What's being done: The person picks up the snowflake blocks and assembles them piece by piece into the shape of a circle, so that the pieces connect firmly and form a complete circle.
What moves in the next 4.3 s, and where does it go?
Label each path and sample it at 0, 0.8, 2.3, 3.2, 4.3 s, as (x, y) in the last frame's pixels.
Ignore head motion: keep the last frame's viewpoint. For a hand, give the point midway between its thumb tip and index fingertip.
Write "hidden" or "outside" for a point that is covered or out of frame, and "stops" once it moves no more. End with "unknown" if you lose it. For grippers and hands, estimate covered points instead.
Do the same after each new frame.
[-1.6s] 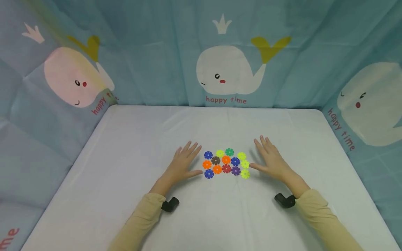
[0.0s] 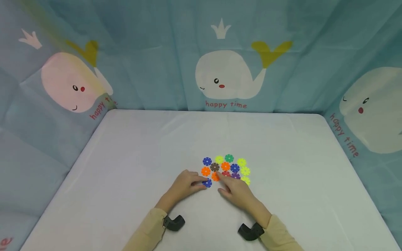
blue snowflake block: (207, 183) (206, 179) (215, 181) (213, 177) (211, 176)
orange snowflake block: (215, 176) (217, 186) (222, 182) (220, 178) (218, 177)
left hand: (204, 186) (201, 182) (211, 185) (209, 180) (206, 178)
right hand: (214, 183) (214, 192) (219, 181) (221, 179) (223, 178)

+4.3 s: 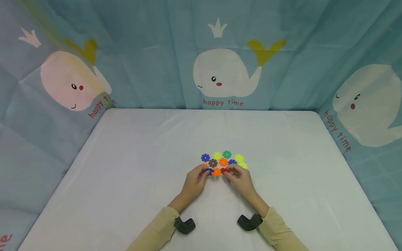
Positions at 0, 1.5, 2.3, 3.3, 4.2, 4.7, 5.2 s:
blue snowflake block: (210, 172) (208, 173) (208, 179) (208, 184) (207, 187) stops
orange snowflake block: (216, 172) (215, 173) (215, 177) (213, 179) stops
red snowflake block: (225, 170) (222, 173) (220, 172) (217, 173) stops

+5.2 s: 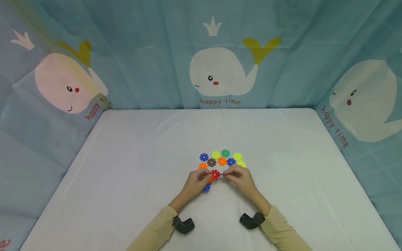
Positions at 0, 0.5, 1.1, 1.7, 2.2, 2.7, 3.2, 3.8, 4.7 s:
blue snowflake block: (231, 162) (231, 162) (231, 162) (230, 165) (229, 170) (227, 171) (228, 171) (227, 174) (226, 175)
right hand: (221, 177) (219, 180) (225, 170) (225, 170) (226, 171) (225, 171) (225, 172) (225, 175) (225, 176)

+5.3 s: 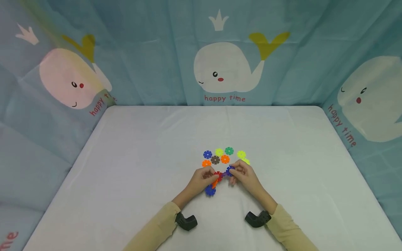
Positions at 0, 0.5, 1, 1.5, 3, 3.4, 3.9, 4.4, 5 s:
blue snowflake block: (210, 190) (211, 195) (206, 198) (206, 198) (206, 200) (209, 204) stops
orange snowflake block: (215, 184) (213, 188) (208, 191) (207, 191) (207, 192) (208, 196) stops
red snowflake block: (219, 176) (216, 182) (210, 185) (210, 184) (208, 184) (208, 189) (207, 189) stops
purple snowflake block: (225, 174) (222, 177) (215, 179) hidden hidden (212, 184) hidden hidden hidden
blue snowflake block: (230, 171) (227, 172) (220, 172) (220, 173) (219, 172) (217, 176) (215, 176) (212, 176) (211, 173)
orange snowflake block: (225, 159) (225, 159) (225, 159) (224, 169) (227, 173) (224, 175) (222, 173) (219, 172) (218, 170)
brown snowflake block: (215, 160) (215, 160) (215, 160) (215, 160) (215, 160) (215, 160) (215, 160) (215, 164) (223, 169)
right hand: (226, 171) (224, 172) (220, 170) (221, 173) (224, 177) (222, 177) (218, 170) (214, 170) (218, 170)

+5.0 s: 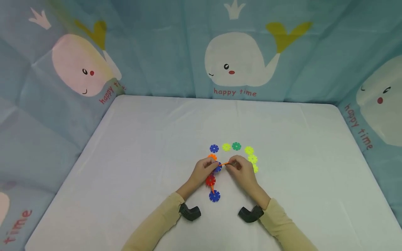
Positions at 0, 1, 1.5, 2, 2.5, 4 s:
blue snowflake block: (215, 196) (216, 196) (215, 196) (210, 196) (205, 197) (220, 204)
orange snowflake block: (212, 189) (214, 189) (213, 189) (209, 189) (205, 190) (215, 197)
red snowflake block: (210, 181) (212, 181) (211, 182) (208, 181) (206, 183) (211, 190)
blue snowflake block: (217, 167) (218, 168) (218, 168) (216, 169) (216, 171) (213, 174)
orange snowflake block: (224, 165) (225, 164) (225, 166) (224, 167) (223, 169) (217, 168)
yellow snowflake block: (255, 169) (255, 169) (255, 169) (255, 169) (255, 169) (235, 163)
right hand: (224, 165) (232, 159) (230, 161) (230, 165) (227, 167) (232, 165)

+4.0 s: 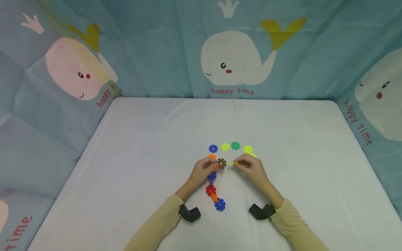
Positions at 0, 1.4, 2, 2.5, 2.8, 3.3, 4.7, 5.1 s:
blue snowflake block: (220, 205) (231, 207) (227, 209) (227, 209) (228, 210) (229, 210) (226, 208) (225, 206)
orange snowflake block: (215, 198) (224, 204) (220, 205) (221, 204) (221, 205) (222, 206) (219, 203) (218, 201)
red snowflake block: (211, 190) (217, 200) (214, 200) (214, 199) (215, 200) (215, 201) (213, 198) (212, 196)
purple snowflake block: (211, 183) (213, 192) (212, 191) (212, 191) (213, 192) (212, 193) (211, 190) (210, 189)
blue snowflake block: (212, 175) (212, 184) (210, 183) (210, 183) (211, 184) (210, 185) (209, 182) (208, 180)
brown snowflake block: (222, 163) (220, 171) (218, 169) (218, 169) (219, 170) (219, 172) (218, 169) (218, 167)
yellow snowflake block: (234, 163) (225, 168) (226, 164) (226, 167) (226, 165) (225, 170) (225, 167) (225, 165)
green snowflake block: (235, 146) (235, 146) (235, 146) (235, 146) (235, 146) (235, 146) (231, 159) (233, 161)
right hand: (231, 165) (222, 170) (223, 163) (221, 169) (223, 168) (222, 172) (227, 160) (229, 160)

